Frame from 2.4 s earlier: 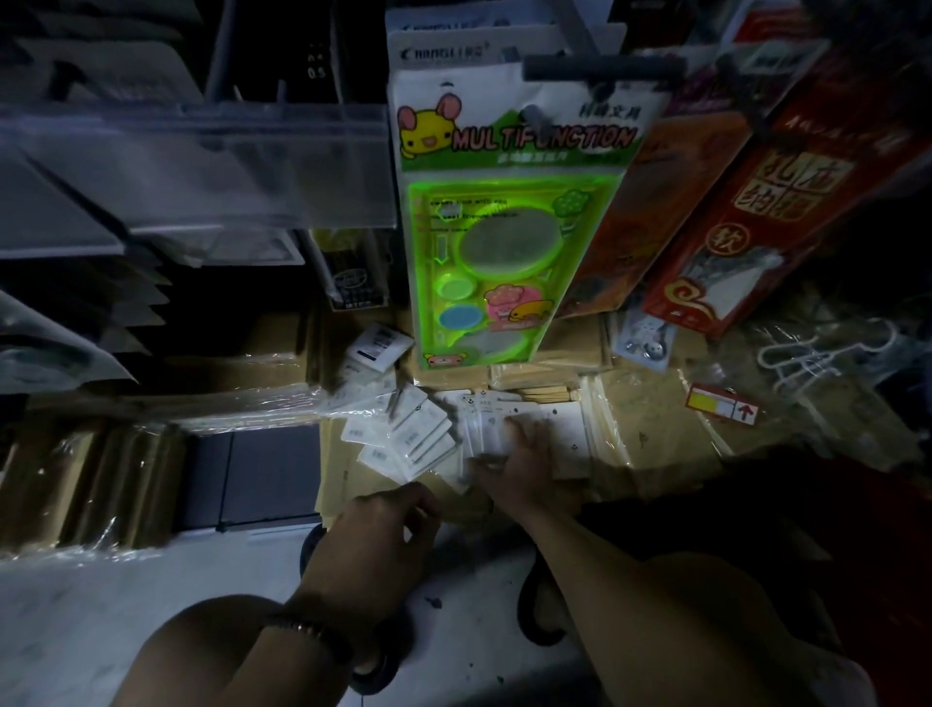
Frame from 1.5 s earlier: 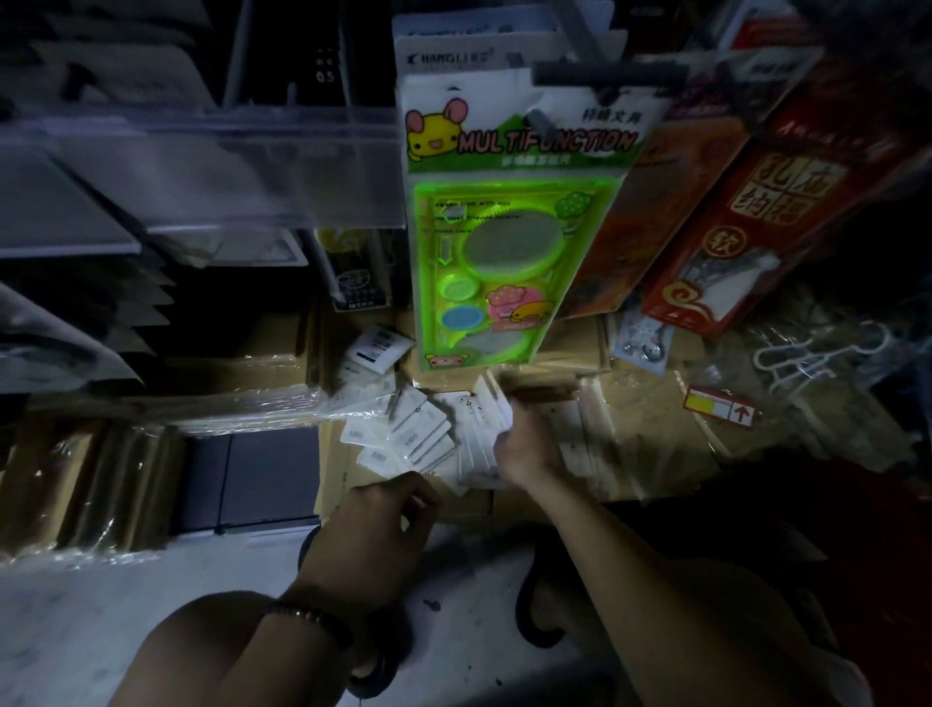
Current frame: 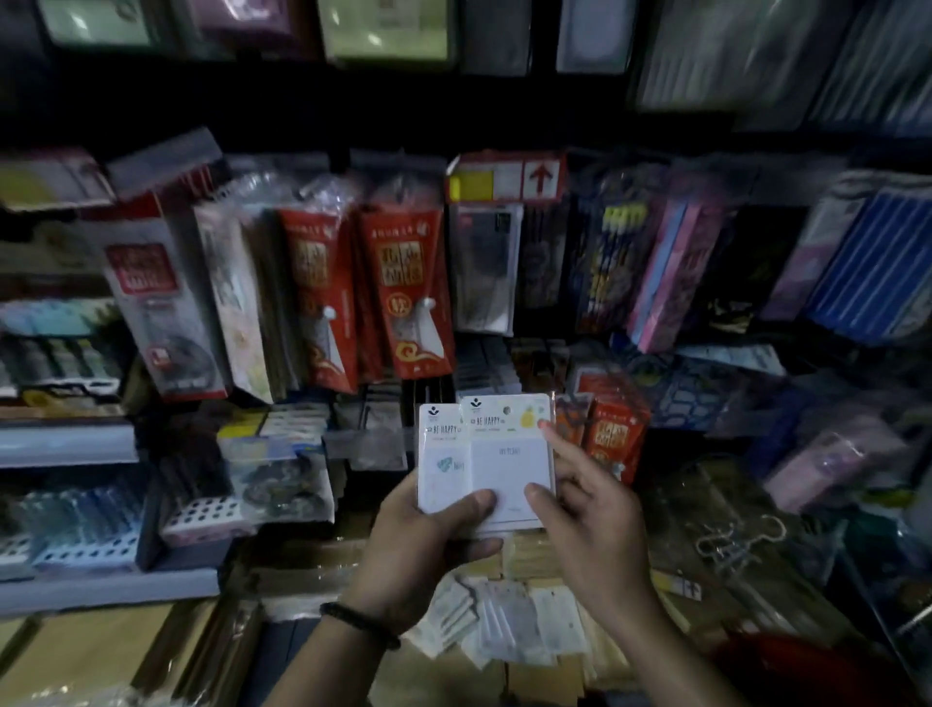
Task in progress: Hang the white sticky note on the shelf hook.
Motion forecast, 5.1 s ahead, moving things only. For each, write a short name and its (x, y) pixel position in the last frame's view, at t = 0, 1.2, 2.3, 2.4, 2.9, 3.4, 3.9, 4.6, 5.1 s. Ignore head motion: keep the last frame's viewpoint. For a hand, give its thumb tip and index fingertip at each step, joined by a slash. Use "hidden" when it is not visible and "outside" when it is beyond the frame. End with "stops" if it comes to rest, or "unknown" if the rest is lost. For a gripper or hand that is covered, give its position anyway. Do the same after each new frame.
white sticky note pack with fruit print: (508, 459) outside outside outside outside hidden hidden hidden hidden
white sticky note pack with leaf print: (443, 466) outside outside outside outside outside outside outside (511, 13)
left hand: (486, 495)/(481, 462) outside outside outside outside outside (497, 21)/outside (496, 44)/outside (464, 403)/(469, 400)
right hand: (534, 488)/(550, 424) outside outside outside outside outside outside (545, 12)/outside (548, 338)/(541, 334)

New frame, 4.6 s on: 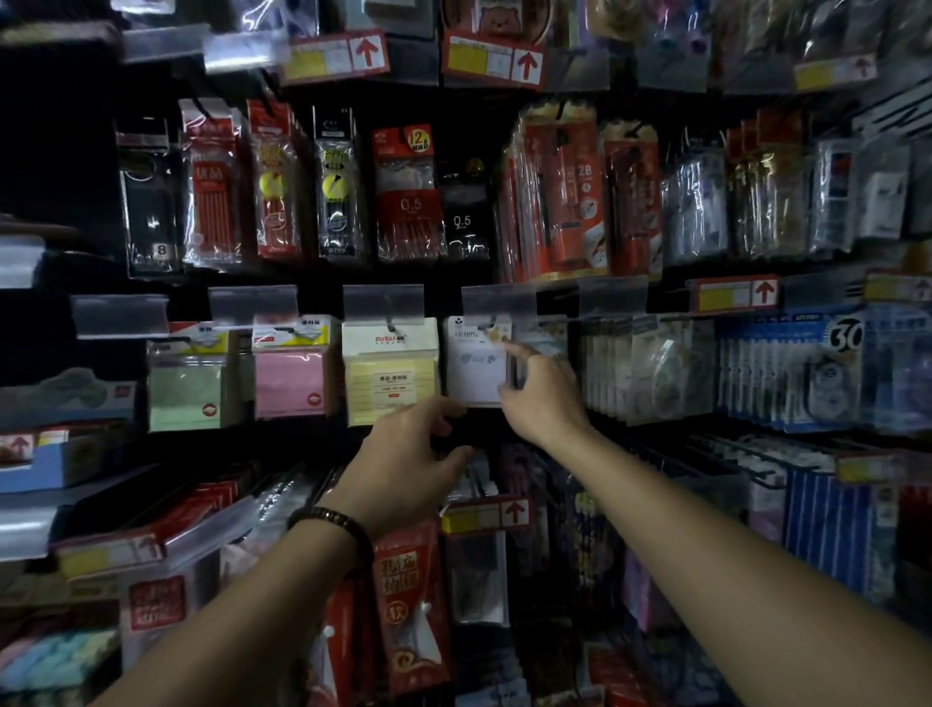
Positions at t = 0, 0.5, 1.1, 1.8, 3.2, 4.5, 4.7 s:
white sticky note pack with fruit print: hidden hidden hidden hidden outside (527, 581) (513, 487)
pink and white sticky note pack: hidden hidden hidden hidden outside (442, 590) (422, 500)
left hand: (470, 439)/(465, 402) outside outside outside outside (446, 614)/(454, 577) (419, 534)/(416, 500)
right hand: (503, 384)/(506, 336) (540, 674)/(533, 670) outside outside outside (563, 607)/(546, 551) (549, 512)/(534, 461)

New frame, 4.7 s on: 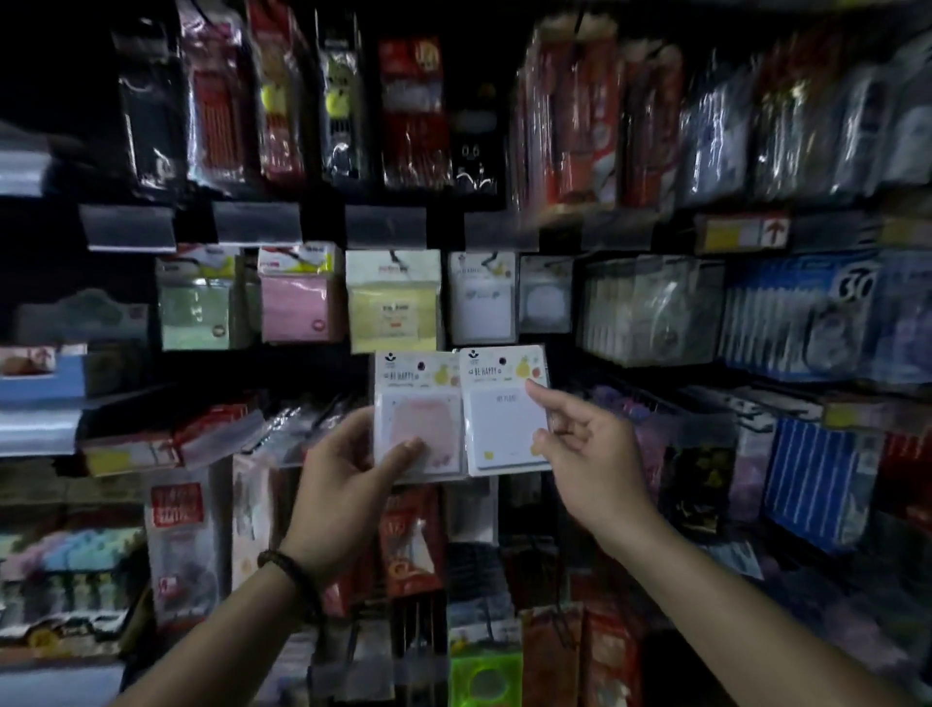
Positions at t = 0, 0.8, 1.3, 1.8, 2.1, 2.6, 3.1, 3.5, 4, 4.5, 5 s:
white sticky note pack with fruit print: (505, 410) (494, 300) (483, 297) (483, 259) hidden hidden hidden hidden hidden hidden hidden
pink and white sticky note pack: (418, 415) (404, 329) (407, 326) (460, 325) (496, 299) (493, 301) (481, 297) (476, 291) stops
left hand: (414, 446)/(413, 417) (397, 352)/(389, 333) (401, 347)/(393, 326) (454, 344)/(446, 327) (458, 339)/(450, 284) (468, 357)/(471, 299) (452, 379)/(462, 360) (444, 472)/(450, 456) outside outside outside
right hand: (538, 436)/(526, 386) (529, 321)/(523, 278) (508, 316)/(505, 271) (491, 342)/(505, 281) (527, 322)/(529, 270) (529, 316)/(524, 273) (519, 313)/(506, 268) (547, 378)/(536, 366) outside outside outside

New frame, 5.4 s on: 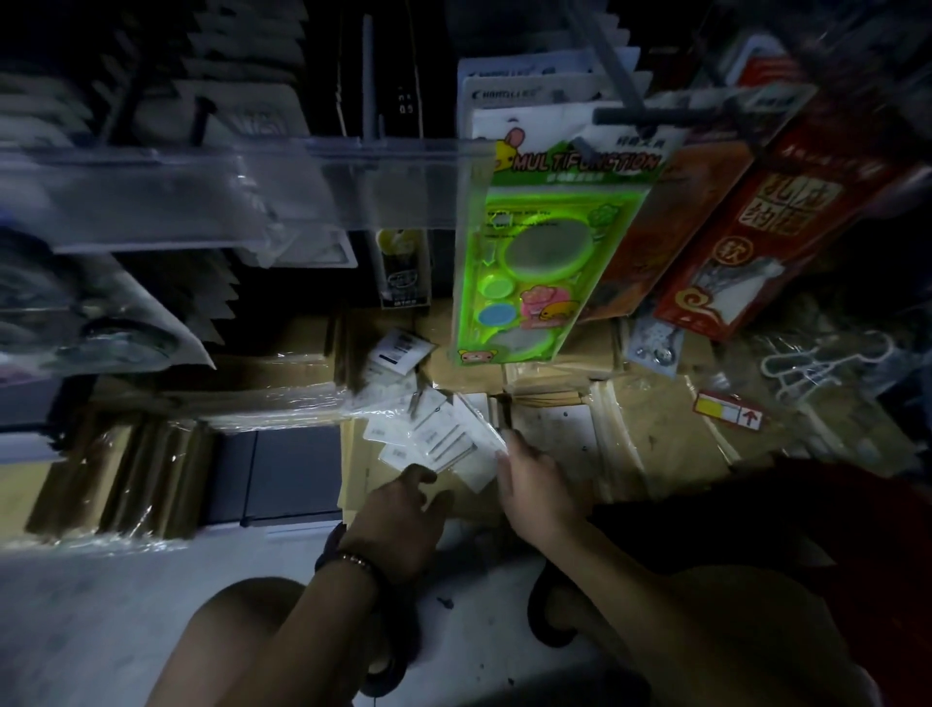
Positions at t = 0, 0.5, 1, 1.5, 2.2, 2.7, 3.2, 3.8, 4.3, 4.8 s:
pink and white sticky note pack: (484, 427) (439, 464) (527, 499) hidden hidden hidden hidden hidden hidden hidden
left hand: (450, 489)/(437, 474) (455, 479)/(448, 472) (461, 516)/(437, 460) unknown
right hand: (500, 451)/(499, 438) (449, 540)/(450, 494) (561, 526)/(568, 478) unknown

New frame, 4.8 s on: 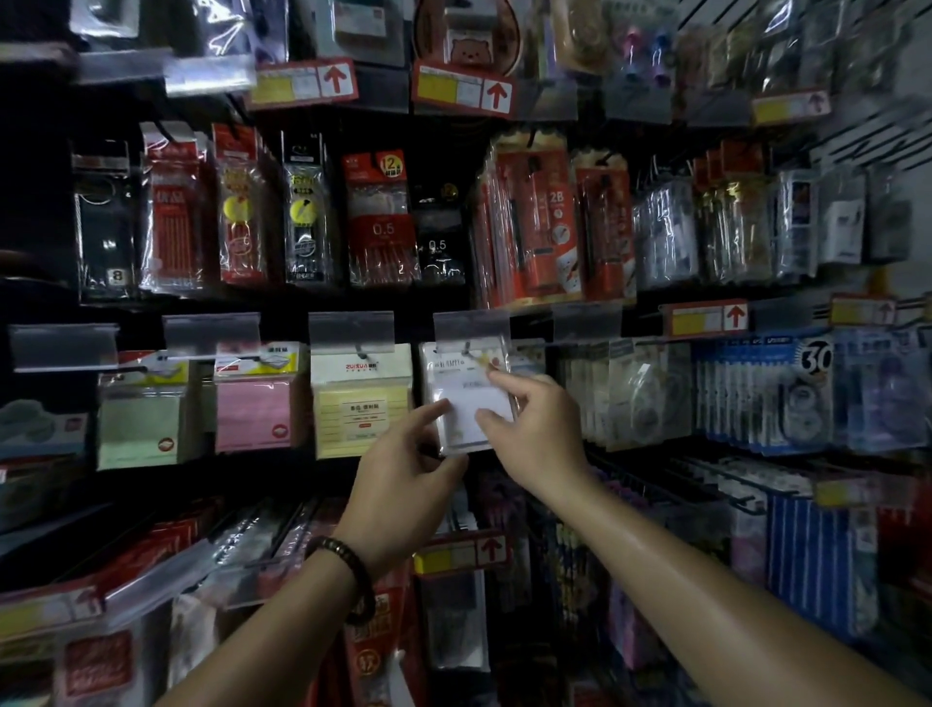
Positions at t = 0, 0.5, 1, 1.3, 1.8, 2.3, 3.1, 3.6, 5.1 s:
white sticky note pack with fruit print: (467, 394) (456, 388) (456, 366) stops
teal-bordered sticky note pack: hidden hidden hidden hidden hidden hidden outside outside (510, 589)
left hand: (459, 447)/(447, 390) (439, 480)/(440, 444) outside outside outside outside outside outside (449, 674)/(454, 626)
right hand: (485, 407)/(494, 360) (461, 422)/(477, 355) (543, 593)/(539, 577) outside outside outside outside outside (563, 650)/(547, 575)

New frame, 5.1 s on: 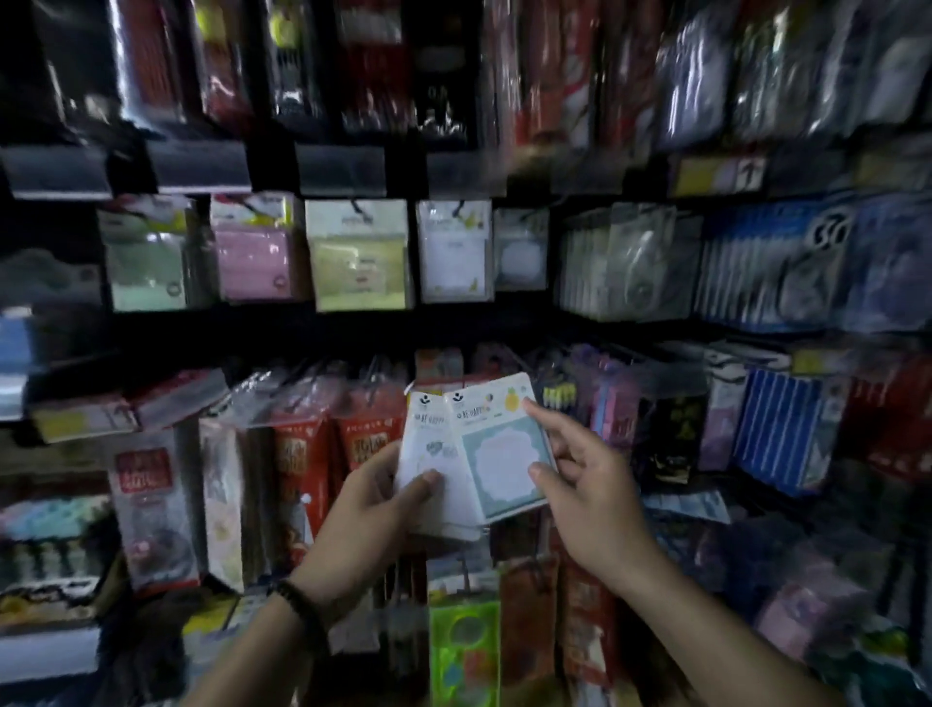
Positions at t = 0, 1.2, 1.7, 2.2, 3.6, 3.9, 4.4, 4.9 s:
teal-bordered sticky note pack: (499, 448) (553, 270) (530, 262) (542, 250) (542, 250) (542, 250) hidden hidden
white sticky note pack with leaf print: (434, 461) (432, 305) (439, 308) (465, 273) (468, 256) (468, 256) hidden hidden
left hand: (433, 477)/(440, 446) (433, 285)/(427, 268) (416, 290)/(423, 269) (431, 273)/(414, 232) (366, 441)/(371, 434) (383, 672)/(384, 678) outside outside
right hand: (533, 467)/(524, 406) (583, 264)/(584, 215) (553, 259)/(556, 218) (495, 271)/(495, 212) (510, 317)/(499, 298) (491, 530)/(485, 531) outside outside

